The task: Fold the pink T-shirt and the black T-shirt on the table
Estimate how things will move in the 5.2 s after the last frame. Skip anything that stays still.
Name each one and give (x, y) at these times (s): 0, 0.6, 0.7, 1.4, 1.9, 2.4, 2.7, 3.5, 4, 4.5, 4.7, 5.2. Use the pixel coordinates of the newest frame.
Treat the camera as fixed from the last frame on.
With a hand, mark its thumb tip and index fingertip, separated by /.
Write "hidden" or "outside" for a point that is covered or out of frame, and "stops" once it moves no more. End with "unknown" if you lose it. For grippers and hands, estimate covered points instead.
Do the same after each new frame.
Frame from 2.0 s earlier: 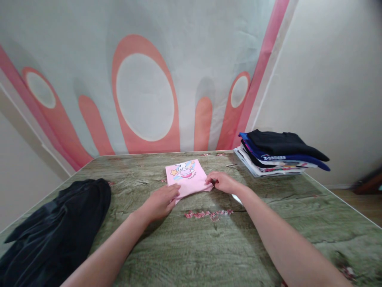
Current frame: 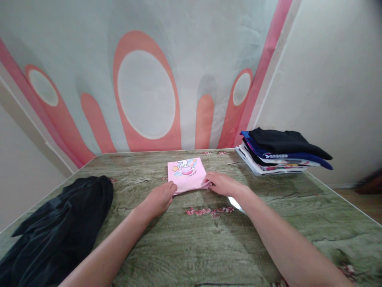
pink T-shirt with cartoon dog print: (187, 176) (186, 171) (191, 183) (203, 210) (203, 210) (203, 212) (204, 217) (195, 191) (196, 193) stops
left hand: (172, 196)/(176, 196) (168, 174)/(169, 168) (169, 167)/(169, 161) (183, 180)/(182, 181) (183, 179)/(182, 182) (184, 183)/(183, 185) (183, 187)/(182, 188) (199, 190)/(196, 175) (178, 175)/(179, 170) (178, 170)/(175, 174) (179, 169)/(177, 175) (197, 184)/(195, 175)
right hand: (212, 186)/(207, 185) (210, 171)/(204, 166) (216, 165)/(211, 165) (218, 182)/(220, 181) (218, 183)/(220, 183) (217, 186)/(219, 184) (218, 188)/(218, 186) (201, 182)/(198, 171) (202, 181)/(197, 173) (212, 169)/(212, 172) (213, 169)/(213, 173) (200, 182)/(198, 173)

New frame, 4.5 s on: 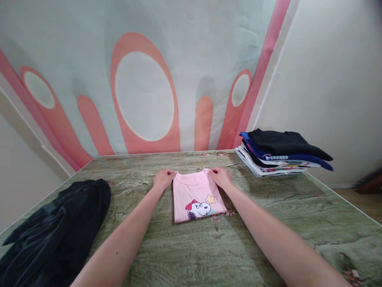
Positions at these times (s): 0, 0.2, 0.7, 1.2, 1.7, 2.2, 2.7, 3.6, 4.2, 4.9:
pink T-shirt with cartoon dog print: (198, 196) (197, 195) (197, 196) (195, 193) (197, 189) (203, 213) (200, 215) (270, 181) (335, 111) (294, 130)
left hand: (176, 172)/(174, 177) (177, 172)/(175, 177) (196, 187)/(194, 177) (196, 220)/(196, 194) (185, 212)/(195, 200) (174, 207)/(181, 198) (184, 187)/(184, 183) (265, 158)/(253, 158) (303, 86)/(301, 87) (274, 126)/(274, 122)
right hand: (211, 171)/(212, 174) (212, 172)/(213, 175) (199, 185)/(197, 175) (203, 196)/(198, 184) (213, 206)/(206, 201) (233, 203)/(226, 198) (219, 192)/(220, 186) (313, 176)/(295, 170) (360, 85)/(339, 102) (306, 124)/(301, 124)

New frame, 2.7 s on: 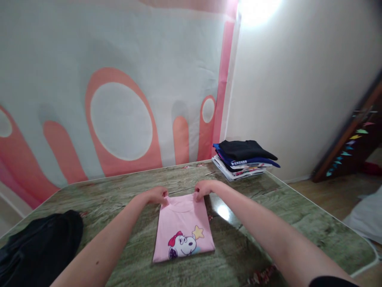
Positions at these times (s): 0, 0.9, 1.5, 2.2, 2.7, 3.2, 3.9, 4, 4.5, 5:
pink T-shirt with cartoon dog print: (183, 228) (226, 184) (266, 128) (250, 141) (246, 144) stops
black T-shirt with CHINA lettering: (42, 250) (42, 250) (42, 250) (42, 250) (42, 250) (42, 250) (42, 250) (42, 250) outside (132, 215)
left hand: (166, 203)/(165, 199) (216, 168)/(211, 168) (244, 112)/(243, 112) (235, 139)/(235, 136) (233, 143)/(229, 140) (228, 147)/(221, 138) (45, 240)/(51, 235) (2, 273)/(2, 270) outside (143, 162)/(146, 163)
right hand: (199, 202)/(199, 196) (252, 176)/(244, 173) (274, 111)/(268, 122) (257, 136)/(255, 136) (254, 140)/(255, 143) (270, 136)/(269, 138) (226, 192)/(223, 189) (217, 195)/(214, 194) (206, 200)/(204, 200) (207, 199)/(203, 198)

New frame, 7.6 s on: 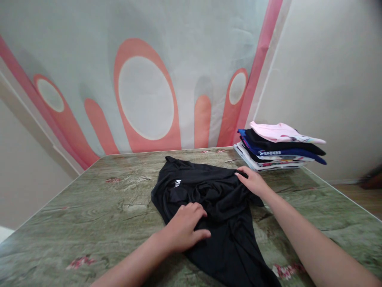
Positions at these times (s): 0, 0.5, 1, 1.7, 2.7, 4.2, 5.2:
black T-shirt with CHINA lettering: (215, 217) (191, 197) (192, 193) (188, 182) (181, 181) (183, 178) (184, 186)
left hand: (208, 232)/(208, 217) (151, 185)/(159, 181) (173, 212)/(178, 207) (182, 196)/(182, 188) (180, 192)/(182, 181) (173, 183)/(174, 175) (153, 209)/(152, 208)
right hand: (238, 175)/(236, 174) (227, 195)/(229, 199) (223, 194)/(219, 189) (222, 187)/(221, 182) (225, 185)/(218, 183) (225, 183)/(220, 183) (233, 201)/(227, 205)

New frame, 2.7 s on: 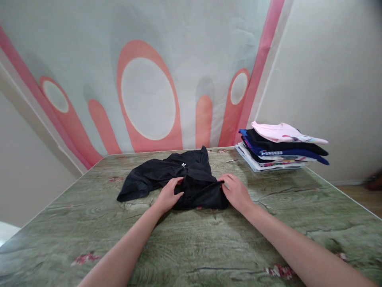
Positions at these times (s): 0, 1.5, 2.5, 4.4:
black T-shirt with CHINA lettering: (182, 180) (183, 177) (185, 185) (188, 211)
left hand: (181, 192)/(183, 180) (174, 182)/(174, 174) (154, 207)/(153, 207) (121, 216)/(124, 210)
right hand: (225, 185)/(219, 183) (225, 183)/(221, 182) (233, 201)/(227, 204) (251, 208)/(245, 207)

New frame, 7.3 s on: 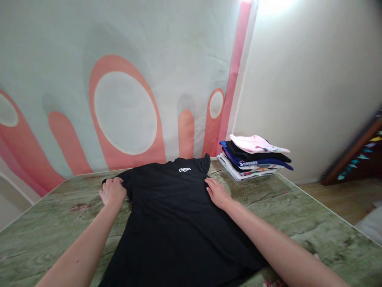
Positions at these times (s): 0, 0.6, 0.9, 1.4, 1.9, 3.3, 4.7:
black T-shirt with CHINA lettering: (176, 217) (179, 220) (179, 223) (174, 226) (180, 203) (172, 227) hidden
left hand: (122, 184)/(122, 181) (139, 202)/(139, 191) (142, 250)/(145, 224) (141, 229)/(148, 217) (161, 187)/(164, 180) outside unknown
right hand: (209, 188)/(205, 180) (222, 194)/(215, 187) (230, 212)/(220, 205) (211, 216)/(203, 211) (199, 181)/(198, 176) (260, 265)/(258, 268) (194, 215)/(186, 207)

